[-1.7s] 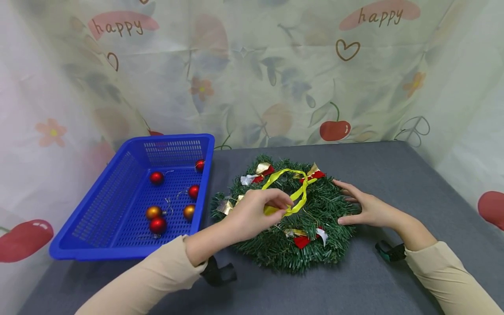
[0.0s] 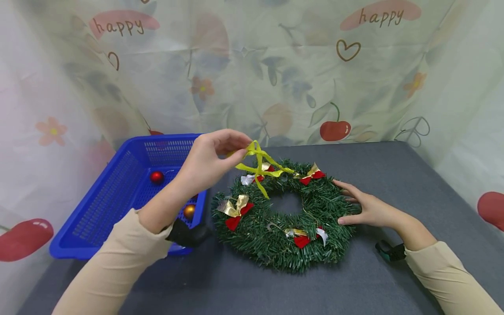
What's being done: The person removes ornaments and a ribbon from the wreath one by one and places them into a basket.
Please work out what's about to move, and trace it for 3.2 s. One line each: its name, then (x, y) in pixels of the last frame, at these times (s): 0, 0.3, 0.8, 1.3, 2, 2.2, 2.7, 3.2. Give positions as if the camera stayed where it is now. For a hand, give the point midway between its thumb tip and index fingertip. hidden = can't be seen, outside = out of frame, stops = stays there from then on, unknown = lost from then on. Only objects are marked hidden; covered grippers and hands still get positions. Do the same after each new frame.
yellow ribbon: (260, 163) (257, 156) (238, 149) (213, 132) (180, 128) (174, 132) (168, 153) (172, 167)
left hand: (250, 150) (239, 137) (218, 118) (187, 98) (149, 97) (143, 102) (145, 127) (159, 144)

